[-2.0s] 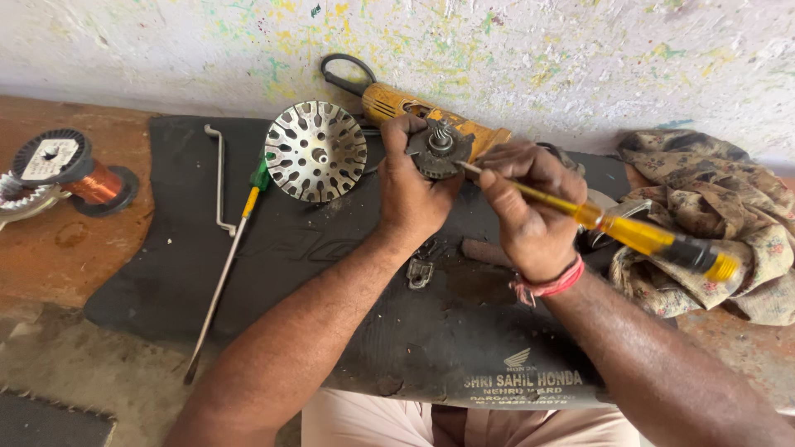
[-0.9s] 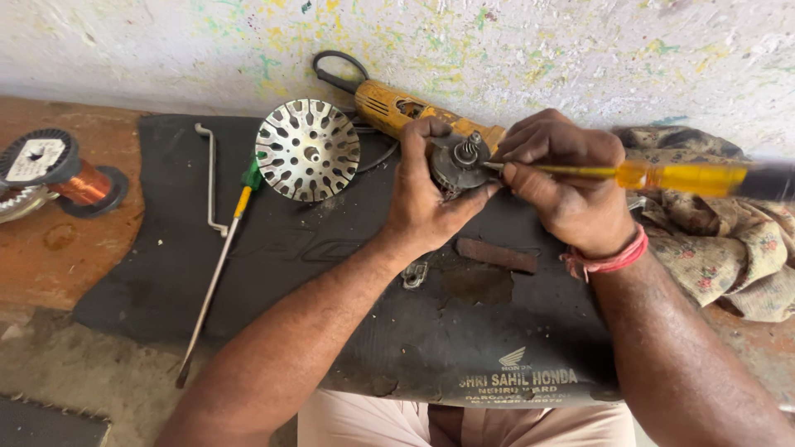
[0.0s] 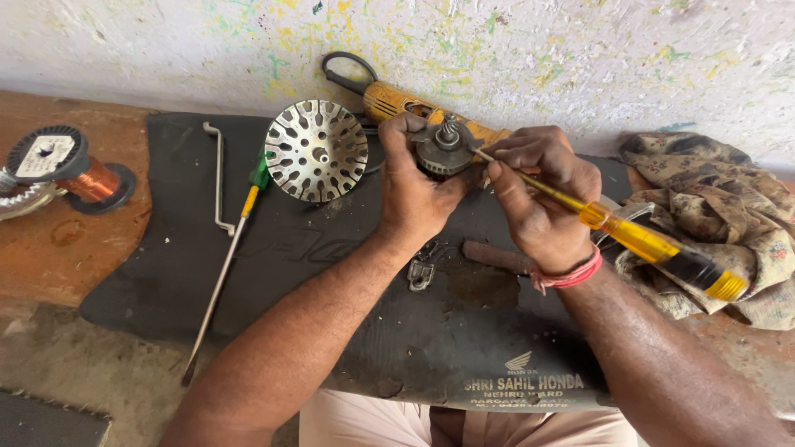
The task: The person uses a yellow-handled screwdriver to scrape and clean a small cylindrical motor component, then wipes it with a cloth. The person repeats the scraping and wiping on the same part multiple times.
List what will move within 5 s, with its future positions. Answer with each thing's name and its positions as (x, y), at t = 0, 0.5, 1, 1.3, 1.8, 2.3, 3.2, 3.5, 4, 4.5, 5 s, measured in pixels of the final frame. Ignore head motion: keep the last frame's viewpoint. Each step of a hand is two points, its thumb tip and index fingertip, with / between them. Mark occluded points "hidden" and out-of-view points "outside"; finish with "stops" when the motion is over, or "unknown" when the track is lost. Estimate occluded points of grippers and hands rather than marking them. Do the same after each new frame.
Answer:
motor armature with gear and fan: (443, 153) (452, 152) (450, 150) (455, 152) (454, 150) (459, 155) (422, 147) (425, 146) (441, 157) (455, 166) (452, 161)
yellow-handled screwdriver: (601, 220) (617, 192) (614, 178) (619, 173) (614, 175) (617, 202) (586, 168) (602, 160) (648, 189) (614, 198) (611, 197)
left hand: (482, 170)/(426, 128) (478, 173)/(442, 111) (476, 174)/(446, 110) (480, 176)/(451, 111) (476, 175)/(449, 111) (484, 181)/(455, 113) (445, 158)/(404, 83) (443, 163)/(411, 87) (462, 178)/(443, 124) (478, 198)/(452, 126) (472, 193)/(463, 129)
right hand: (493, 166)/(505, 173) (509, 156)/(513, 159) (515, 156)/(517, 157) (522, 148)/(525, 154) (515, 150)/(516, 157) (506, 165)/(512, 170) (498, 177)/(478, 179) (521, 164)/(481, 164) (555, 153)/(540, 148) (522, 160)/(518, 156) (517, 169)/(519, 153)

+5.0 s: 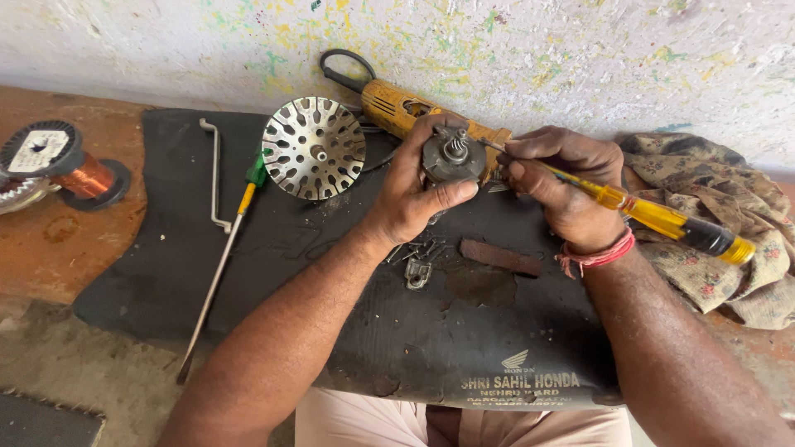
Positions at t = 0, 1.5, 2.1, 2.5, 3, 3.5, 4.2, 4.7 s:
motor armature with gear and fan: (452, 161) (433, 155) (441, 158) (447, 160) (443, 156) (439, 160) (461, 166) (473, 172)
yellow-handled screwdriver: (612, 199) (576, 238) (580, 232) (614, 198) (647, 178) (630, 191) (628, 215) (638, 195)
left hand: (472, 194)/(464, 130) (441, 166)/(450, 121) (453, 176)/(459, 124) (459, 191)/(464, 127) (469, 181)/(441, 121) (475, 176)/(441, 117) (481, 181)/(446, 118) (486, 191)/(466, 122)
right hand: (518, 170)/(520, 154) (489, 190)/(488, 189) (495, 183)/(495, 181) (508, 191)/(501, 179) (574, 138)/(518, 143) (535, 168)/(509, 158) (527, 179)/(529, 168) (524, 180)/(522, 175)

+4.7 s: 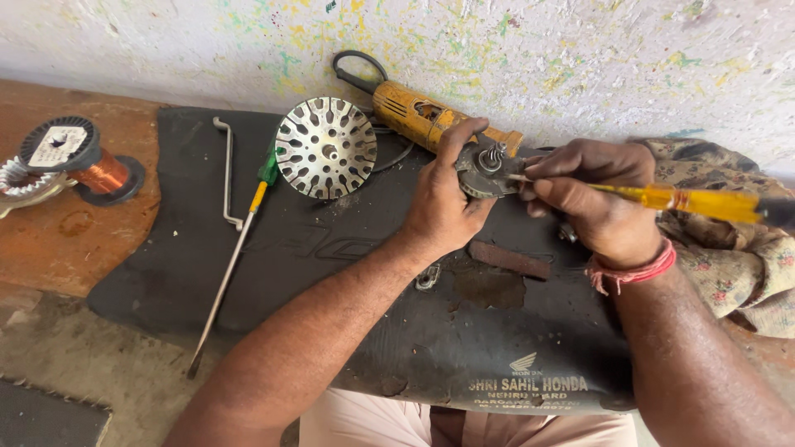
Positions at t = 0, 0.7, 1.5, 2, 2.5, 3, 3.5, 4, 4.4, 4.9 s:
motor armature with gear and fan: (487, 171) (470, 163) (462, 156) (454, 151) (448, 147) (445, 148) (455, 154) (458, 162) (462, 162) (453, 157)
yellow-handled screwdriver: (655, 197) (625, 222) (599, 236) (598, 239) (671, 200) (645, 174) (626, 232) (638, 219) (614, 229) (588, 239)
left hand: (498, 190)/(481, 122) (489, 177)/(463, 116) (484, 171)/(456, 114) (479, 162)/(448, 110) (472, 170)/(436, 95) (444, 160)/(431, 94) (486, 178)/(436, 121) (493, 180)/(458, 125) (495, 179)/(453, 127) (490, 173)/(446, 126)
right hand: (539, 181)/(537, 175) (519, 189)/(522, 177) (505, 187)/(509, 182) (505, 189)/(513, 186) (589, 155)/(561, 147) (607, 142)/(525, 125) (533, 176)/(536, 173) (550, 158)/(546, 168) (517, 174)/(514, 171) (509, 179)/(512, 178)

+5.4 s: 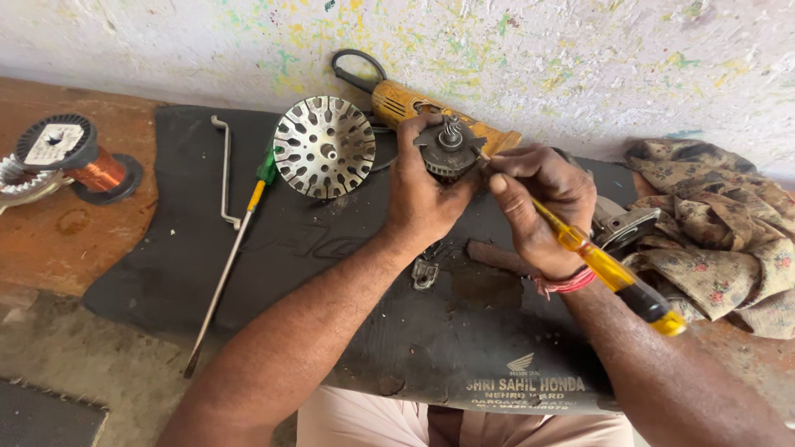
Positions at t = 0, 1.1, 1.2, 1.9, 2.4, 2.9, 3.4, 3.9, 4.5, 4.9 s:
motor armature with gear and fan: (448, 153) (442, 148) (443, 146) (446, 150) (454, 159) (463, 165) (480, 176) (487, 183) (489, 182) (472, 170)
yellow-handled screwdriver: (574, 240) (575, 239) (576, 239) (589, 215) (618, 224) (616, 234) (651, 213) (669, 157) (666, 172) (624, 224)
left hand: (484, 167)/(443, 120) (476, 162)/(434, 116) (477, 163)/(434, 118) (480, 168)/(439, 119) (486, 177)/(452, 125) (490, 192)/(470, 133) (505, 206)/(486, 143) (512, 217)/(498, 150) (512, 212)/(490, 144) (509, 200)/(476, 133)
right hand: (495, 180)/(501, 178) (493, 182)/(501, 186) (494, 180)/(501, 181) (508, 158)/(508, 156) (511, 189)/(528, 184) (511, 199)/(517, 193) (525, 194)/(535, 188) (539, 173)/(545, 177) (522, 186)/(527, 186) (507, 181)/(509, 178)

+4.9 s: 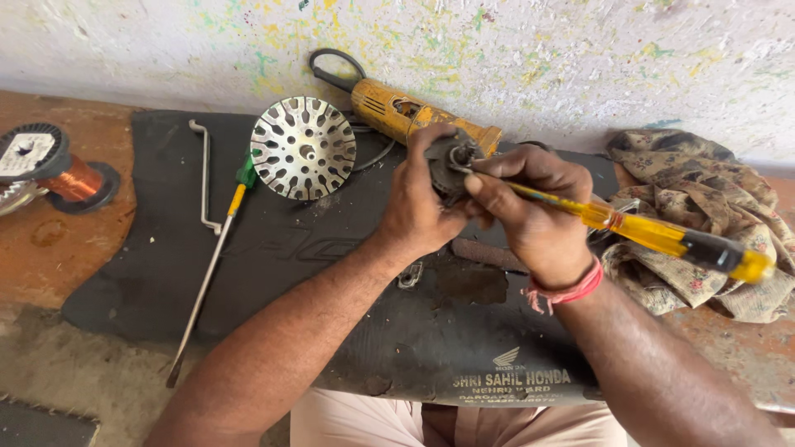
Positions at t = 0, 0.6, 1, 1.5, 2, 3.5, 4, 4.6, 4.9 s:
motor armature with gear and fan: (453, 168) (438, 148) (440, 148) (440, 155) (440, 158) (464, 166) (464, 168) (441, 153) (437, 149)
yellow-handled screwdriver: (604, 217) (632, 174) (636, 166) (607, 208) (589, 204) (630, 170) (590, 226) (591, 208) (586, 216)
left hand: (491, 197)/(455, 130) (462, 178)/(419, 96) (453, 179)/(425, 113) (472, 185)/(439, 113) (473, 183)/(445, 112) (491, 209)/(465, 121) (492, 209)/(466, 116) (468, 172)/(441, 105) (455, 167)/(434, 104)
right hand: (487, 178)/(488, 175) (556, 139)/(507, 134) (555, 125)/(515, 136) (509, 173)/(511, 158) (500, 166)/(503, 163) (519, 156)/(521, 169) (480, 194)/(480, 187) (508, 165)/(509, 165) (503, 170)/(503, 173)

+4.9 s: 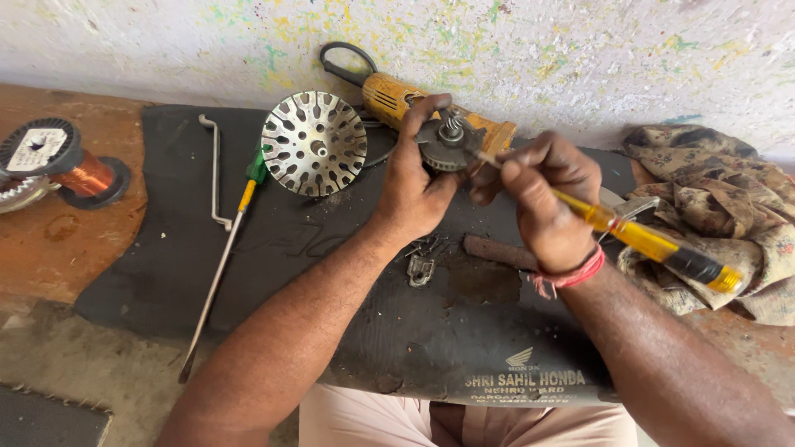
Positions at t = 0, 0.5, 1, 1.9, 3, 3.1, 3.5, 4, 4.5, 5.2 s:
motor armature with gear and fan: (447, 148) (446, 146) (456, 153) (440, 148) (461, 163) (461, 165) (460, 163) (462, 174) (470, 173) (464, 174)
yellow-handled screwdriver: (604, 220) (601, 233) (607, 231) (672, 113) (616, 192) (616, 192) hidden hidden hidden hidden
dirty floral cloth: (711, 219) (711, 219) (711, 219) (711, 219) (694, 238) (691, 242) (662, 231) (687, 192) (694, 198) (718, 189)
left hand: (465, 167)/(445, 102) (468, 164)/(443, 101) (470, 175)/(460, 107) (471, 172)/(427, 94) (480, 188)/(470, 122) (481, 189)/(472, 124) (488, 206)/(467, 120) (493, 202)/(469, 136) (499, 202)/(479, 137) (487, 207)/(476, 140)
right hand: (515, 170)/(515, 174) (505, 174)/(505, 179) (506, 170)/(507, 173) (623, 143)/(655, 126) unknown

